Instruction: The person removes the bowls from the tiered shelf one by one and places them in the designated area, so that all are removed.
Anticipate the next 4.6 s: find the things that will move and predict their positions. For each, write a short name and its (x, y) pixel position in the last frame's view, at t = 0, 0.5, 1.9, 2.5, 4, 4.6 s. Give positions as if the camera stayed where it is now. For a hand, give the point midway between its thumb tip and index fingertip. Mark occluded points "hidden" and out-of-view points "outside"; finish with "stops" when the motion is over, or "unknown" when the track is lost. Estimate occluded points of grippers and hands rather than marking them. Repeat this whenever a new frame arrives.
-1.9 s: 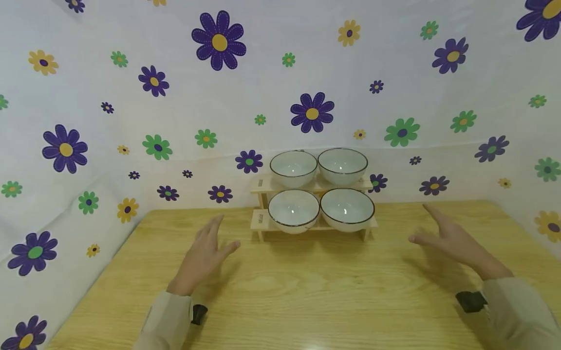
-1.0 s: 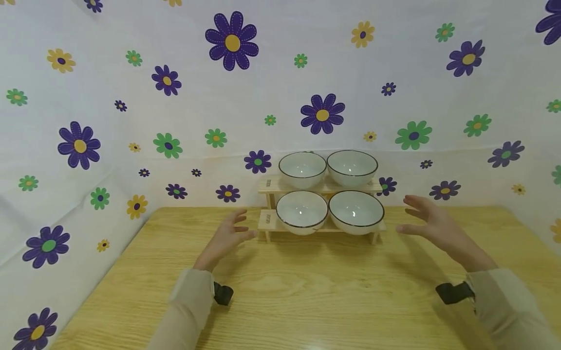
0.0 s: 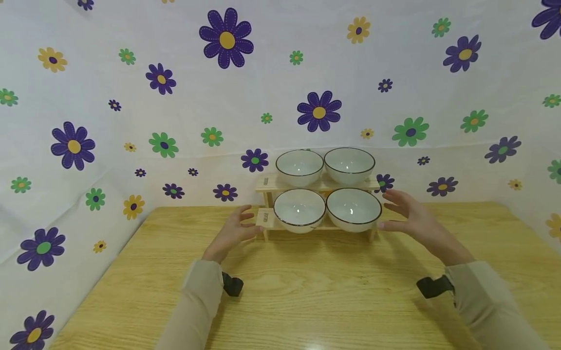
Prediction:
white bowl with dark rim: (354, 210) (354, 210) (354, 209) (353, 209) (359, 218) (359, 229)
right hand: (379, 205) (374, 207) (359, 206) (358, 205) (364, 216) (365, 226)

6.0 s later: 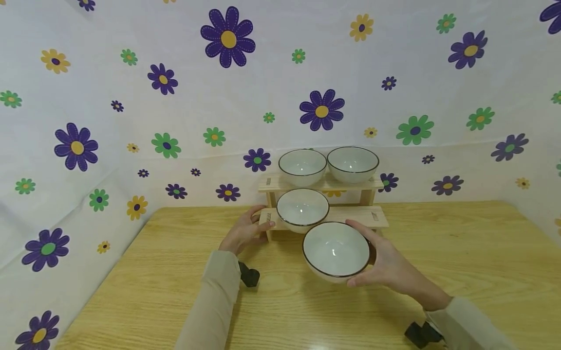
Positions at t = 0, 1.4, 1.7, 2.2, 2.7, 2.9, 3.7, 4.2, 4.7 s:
white bowl with dark rim: (336, 251) (302, 275) (298, 274) (283, 270) stops
right hand: (344, 247) (313, 265) (310, 264) (302, 261) (330, 242) (334, 234) (334, 216) (328, 212) (320, 210)

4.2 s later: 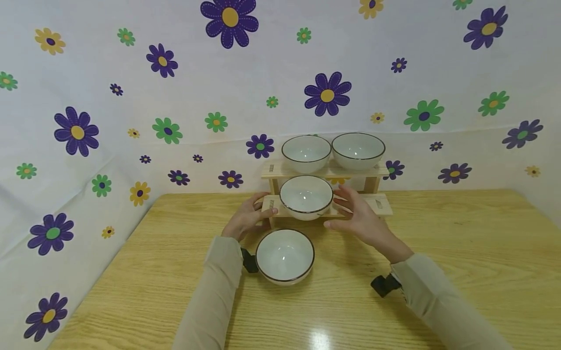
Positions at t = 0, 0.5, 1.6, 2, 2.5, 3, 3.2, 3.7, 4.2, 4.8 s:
white bowl with dark rim: (306, 197) (306, 197) (305, 196) (304, 196) (308, 199) (317, 202) (320, 203) (327, 206) (329, 213) (334, 219)
right hand: (332, 201) (324, 199) (312, 194) (313, 194) (315, 196) (320, 199) (327, 200) (336, 203) (337, 210) (339, 217)

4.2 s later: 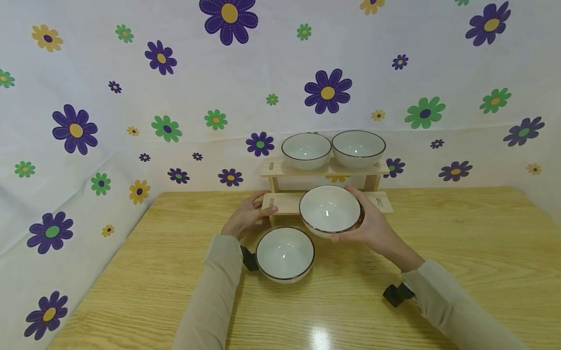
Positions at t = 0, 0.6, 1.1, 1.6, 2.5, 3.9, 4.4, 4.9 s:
white bowl with dark rim: (330, 211) (335, 218) (340, 225) (345, 232) (346, 243) (348, 257) stops
right hand: (337, 208) (340, 216) (346, 224) (351, 229) (353, 239) (357, 252) (369, 213) (381, 181)

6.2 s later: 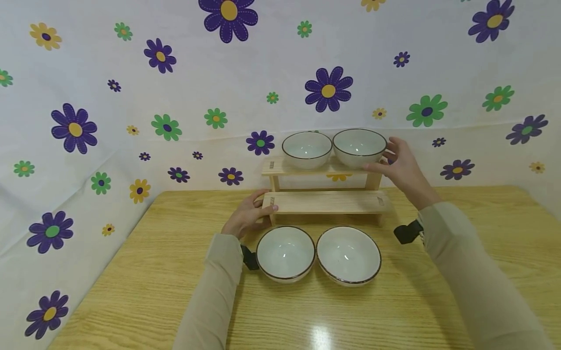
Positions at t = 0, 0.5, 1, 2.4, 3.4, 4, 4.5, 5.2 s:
white bowl with dark rim: (359, 147) (360, 147) (359, 147) (373, 151) (390, 165) (397, 175) (406, 184) (413, 200)
right hand: (375, 150) (367, 146) (362, 145) (378, 149) (397, 165) (405, 175) (413, 185) (421, 201)

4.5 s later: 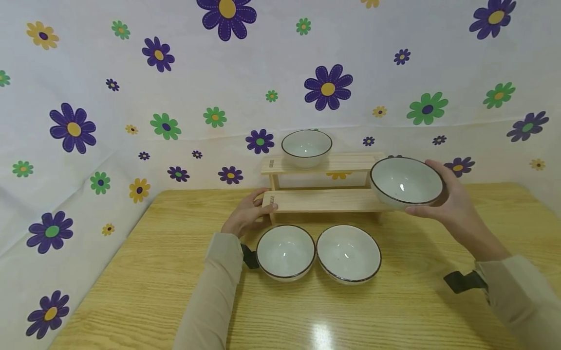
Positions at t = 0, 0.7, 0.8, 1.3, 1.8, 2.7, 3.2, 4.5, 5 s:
white bowl with dark rim: (406, 183) (413, 199) (413, 201) (413, 213) (416, 224) (418, 243) (417, 250) (412, 256) (412, 256)
right hand: (413, 183) (421, 200) (420, 201) (421, 213) (424, 222) (426, 237) (424, 244) (419, 243) (412, 184)

